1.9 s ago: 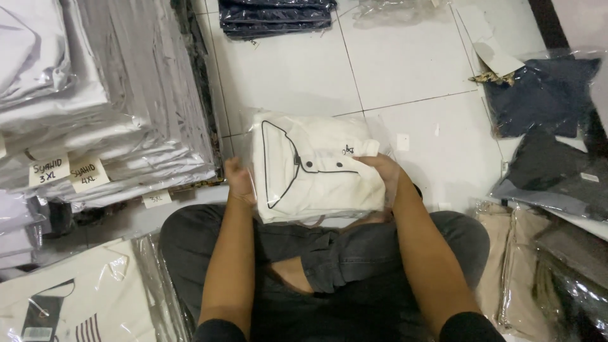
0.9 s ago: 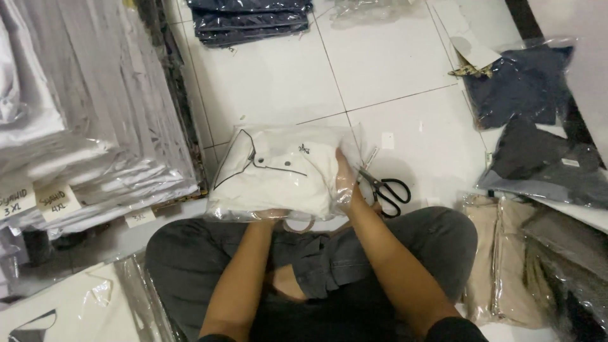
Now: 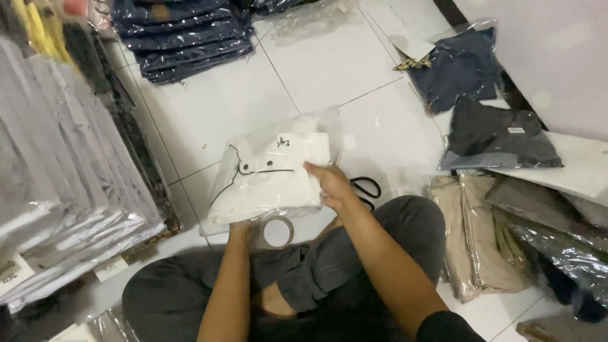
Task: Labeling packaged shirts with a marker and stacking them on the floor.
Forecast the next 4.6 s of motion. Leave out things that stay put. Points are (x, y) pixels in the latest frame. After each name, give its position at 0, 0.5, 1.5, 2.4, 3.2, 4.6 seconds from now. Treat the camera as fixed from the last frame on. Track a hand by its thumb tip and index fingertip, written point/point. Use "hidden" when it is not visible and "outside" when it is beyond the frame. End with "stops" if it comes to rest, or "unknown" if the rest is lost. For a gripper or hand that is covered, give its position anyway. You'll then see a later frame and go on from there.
bagged white shirt with black trim: (271, 176) (342, 151) (434, 87) (447, 83) stops
bagged dark grey buttoned shirt: (496, 138) (496, 138) (496, 138) (479, 149) (251, 171) (256, 172)
left hand: (213, 214)/(231, 200) (302, 175)/(279, 163) (376, 142)/(376, 139) (266, 189)/(272, 187) (238, 180)/(231, 175) (259, 176)/(245, 156)
right hand: (307, 170)/(312, 169) (386, 155)/(389, 151) (450, 118)/(456, 126) (492, 153)/(480, 138) (281, 198)/(279, 168) (263, 177)/(260, 151)

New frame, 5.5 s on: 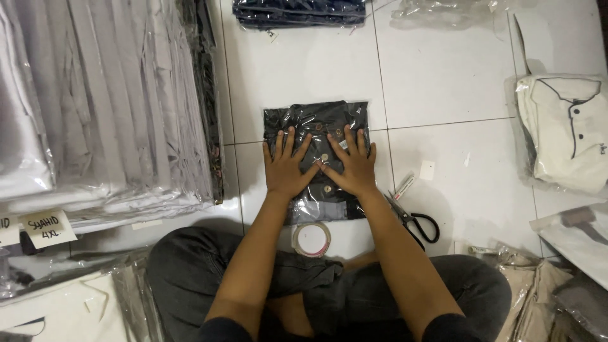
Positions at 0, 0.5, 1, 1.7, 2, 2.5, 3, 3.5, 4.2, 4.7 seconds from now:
bagged dark grey buttoned shirt: (316, 160) (322, 162) (319, 153) (322, 117) stops
black scissors: (412, 221) (412, 221) (412, 221) (407, 228) (433, 227) (432, 214) (442, 224) (448, 241) stops
roll of tape: (311, 238) (311, 238) (311, 238) (309, 232) (311, 235) (310, 224) (307, 223) (297, 225) (284, 229) (284, 229)
small white paper label: hidden hidden hidden hidden hidden (406, 236) (406, 236) (406, 236) (406, 236) (385, 210)
left hand: (320, 164)/(309, 137) (307, 153)/(295, 126) (309, 162)/(294, 135) (297, 220)/(297, 209) (301, 221)/(297, 217) (298, 212)/(295, 206) (294, 211)/(288, 208) (338, 228)/(333, 209) (313, 214)/(320, 192) (337, 223)/(341, 203)
right hand: (321, 168)/(328, 137) (344, 155)/(369, 125) (336, 170)/(353, 138) (397, 223)/(404, 209) (425, 211)/(431, 204) (428, 193)/(436, 196) (439, 203)/(455, 196) (396, 213)/(403, 198) (408, 196)/(412, 186) (385, 180)/(399, 190)

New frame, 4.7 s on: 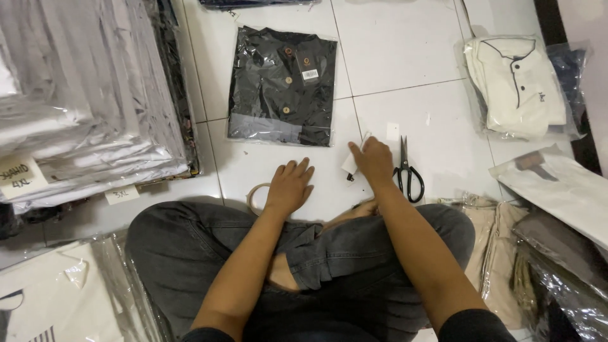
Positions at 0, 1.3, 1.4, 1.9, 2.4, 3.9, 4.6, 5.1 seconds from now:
white marker with black cap: (357, 160) (365, 156) (364, 152) (375, 158) (341, 162) (306, 179) (350, 156) (367, 161)
small white paper label: (350, 163) (319, 174) (319, 173) (315, 174) hidden (313, 169) (313, 171) (320, 166)
left hand: (310, 187)/(312, 169) (310, 184)/(313, 171) (311, 181)/(312, 171) (305, 179)/(309, 170) (315, 181)/(315, 172) (292, 165)/(299, 159) (301, 178)/(301, 172) (320, 198)/(312, 172)
right hand: (350, 145)/(364, 153) (364, 150)/(371, 148) (365, 142)/(364, 142) (376, 135)/(359, 157) (332, 158)/(326, 165) (307, 184)/(324, 194) (336, 163)/(332, 173) (345, 156)/(337, 154)

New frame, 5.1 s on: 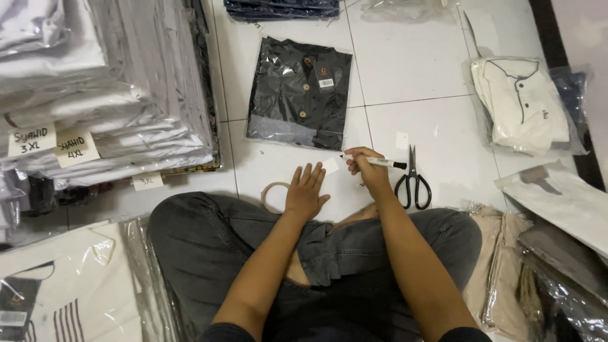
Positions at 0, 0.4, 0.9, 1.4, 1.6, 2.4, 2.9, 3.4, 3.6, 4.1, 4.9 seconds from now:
white marker with black cap: (374, 161) (411, 180) (377, 180) (360, 169) (360, 176) (357, 167) stops
left hand: (329, 195)/(322, 172) (330, 197)/(320, 172) (330, 200)/(323, 171) (325, 201)/(325, 168) (321, 202)/(325, 173) (319, 209)/(325, 177) stops
right hand: (354, 156)/(346, 154) (372, 177)/(370, 168) (354, 179)/(352, 178) (340, 164)/(337, 164) (339, 174)/(337, 172) (335, 170)/(338, 171) (332, 168)/(336, 171) (331, 170)/(340, 175) stops

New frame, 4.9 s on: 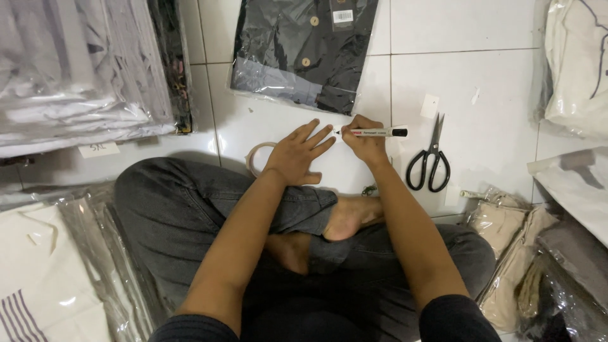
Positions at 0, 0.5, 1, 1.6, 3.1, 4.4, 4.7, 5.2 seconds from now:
white marker with black cap: (372, 132) (375, 133) (374, 133) (373, 132) (376, 133) (376, 131) (386, 133) (379, 132)
right hand: (344, 130)/(352, 135) (347, 127)/(353, 136) (346, 127)/(351, 133) (345, 125)/(353, 134) (347, 123)/(354, 133) (347, 123)/(354, 133) (356, 124)/(360, 135) (349, 125)/(357, 134)

